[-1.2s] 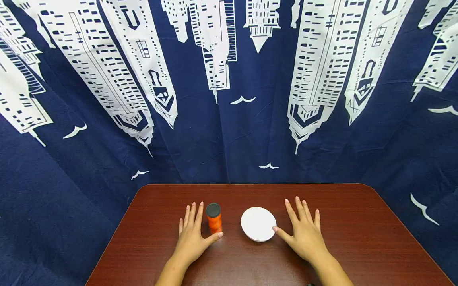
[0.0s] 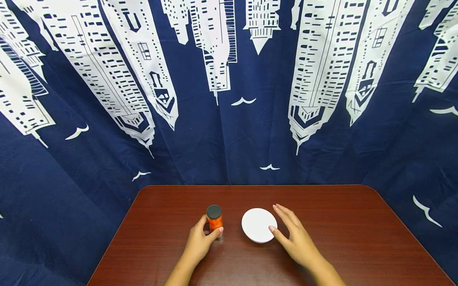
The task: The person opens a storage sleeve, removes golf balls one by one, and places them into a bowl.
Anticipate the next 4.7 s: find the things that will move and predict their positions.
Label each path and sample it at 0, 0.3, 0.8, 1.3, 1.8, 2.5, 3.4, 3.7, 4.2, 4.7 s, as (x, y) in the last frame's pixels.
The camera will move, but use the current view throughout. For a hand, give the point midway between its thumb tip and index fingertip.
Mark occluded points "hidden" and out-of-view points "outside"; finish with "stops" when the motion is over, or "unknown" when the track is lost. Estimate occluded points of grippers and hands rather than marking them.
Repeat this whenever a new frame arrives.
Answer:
clear plastic storage sleeve: (215, 225) (220, 227) (227, 230) (235, 234) (239, 238) (239, 239) (236, 235) (231, 231) (226, 227) (225, 226)
black round cap: (214, 211) (220, 214) (234, 220) (247, 227) (253, 232) (256, 236) (261, 231) (268, 227) (281, 224) (288, 226)
orange golf ball: (215, 221) (220, 224) (230, 226) (241, 230) (245, 235) (246, 238) (242, 232) (237, 228) (232, 224) (230, 222)
orange golf ball: (216, 227) (220, 229) (225, 232) (232, 237) (234, 240) (235, 240) (231, 237) (228, 233) (223, 229) (222, 229)
orange golf ball: (217, 233) (220, 235) (220, 238) (225, 241) (226, 244) (227, 243) (224, 241) (220, 237) (216, 234) (215, 234)
left hand: (225, 222) (229, 224) (238, 227) (246, 234) (249, 237) (249, 239) (245, 236) (241, 231) (236, 227) (235, 226)
right hand: (276, 216) (273, 218) (265, 225) (260, 229) (255, 232) (258, 237) (263, 230) (271, 227) (283, 223) (289, 225)

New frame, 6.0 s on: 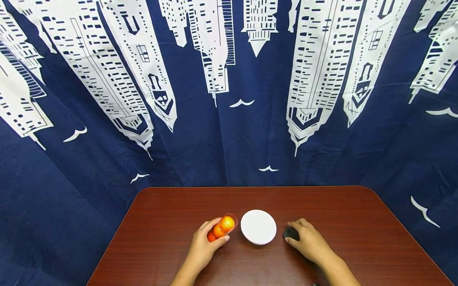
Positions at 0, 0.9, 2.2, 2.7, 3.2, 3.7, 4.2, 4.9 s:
clear plastic storage sleeve: (223, 228) (225, 226) (235, 232) (236, 235) (236, 234) (236, 234) (236, 235) (232, 231)
orange golf ball: (227, 224) (231, 222) (242, 232) (245, 236) (250, 236) (253, 237) (253, 236) (257, 229)
orange golf ball: (219, 230) (221, 228) (230, 232) (232, 235) (236, 234) (238, 235) (234, 235) (227, 231)
orange golf ball: (212, 236) (214, 233) hidden (222, 231) (223, 229) (224, 229) (222, 231) hidden
left hand: (232, 227) (234, 226) (241, 232) (242, 234) (241, 234) (242, 235) (242, 234) (239, 231)
right hand: (291, 232) (283, 221) (262, 233) (259, 237) (257, 237) (259, 238) (259, 237) (262, 230)

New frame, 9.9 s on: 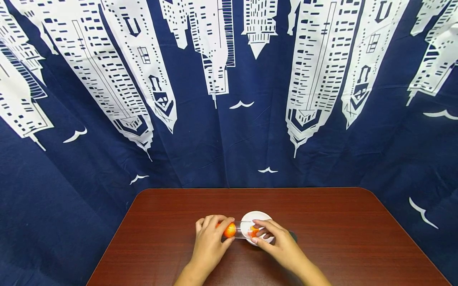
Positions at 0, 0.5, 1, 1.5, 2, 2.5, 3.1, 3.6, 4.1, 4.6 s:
orange golf ball: (230, 230) (231, 230) (236, 231) (249, 233) (253, 234) (253, 233) (255, 231) (262, 225) (264, 226) (265, 229)
orange golf ball: hidden (220, 226) (222, 226) (231, 232) (238, 231) (238, 231) (219, 227) (219, 229) stops
right hand: (257, 230) (257, 232) (256, 233) (257, 233) (257, 233) (258, 233) (260, 232) (265, 226) (268, 226) (269, 229)

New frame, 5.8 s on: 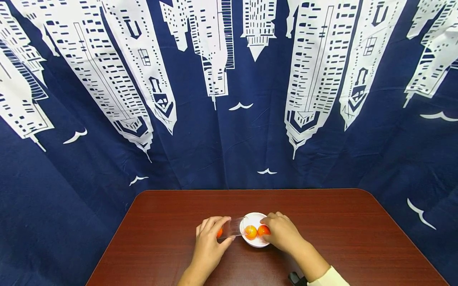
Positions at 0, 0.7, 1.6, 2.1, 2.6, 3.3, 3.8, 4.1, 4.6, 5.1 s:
orange golf ball: (219, 232) (219, 232) (219, 233) (220, 226) (221, 227) (222, 227) (244, 233) (253, 234) (253, 234) (255, 230)
right hand: (268, 231) (264, 223) (261, 229) (259, 233) (258, 234) (258, 236) (258, 235) (258, 235) (258, 234) (260, 230)

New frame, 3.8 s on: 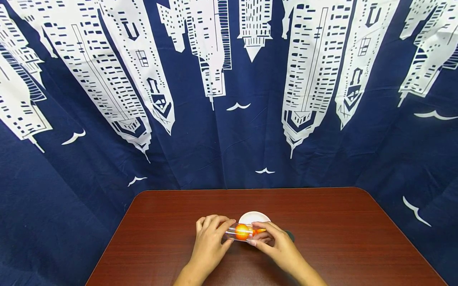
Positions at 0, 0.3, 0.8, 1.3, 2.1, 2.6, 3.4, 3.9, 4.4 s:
clear plastic storage sleeve: (235, 231) (234, 231) (234, 232) (231, 229) (227, 225) (223, 222) (221, 224) stops
orange golf ball: (242, 232) (251, 233) (251, 233) (253, 228) (256, 220) stops
left hand: (239, 232) (239, 232) (239, 231) (238, 230) (233, 224) (230, 222) stops
right hand: (256, 234) (256, 234) (256, 233) (258, 229) (261, 220) stops

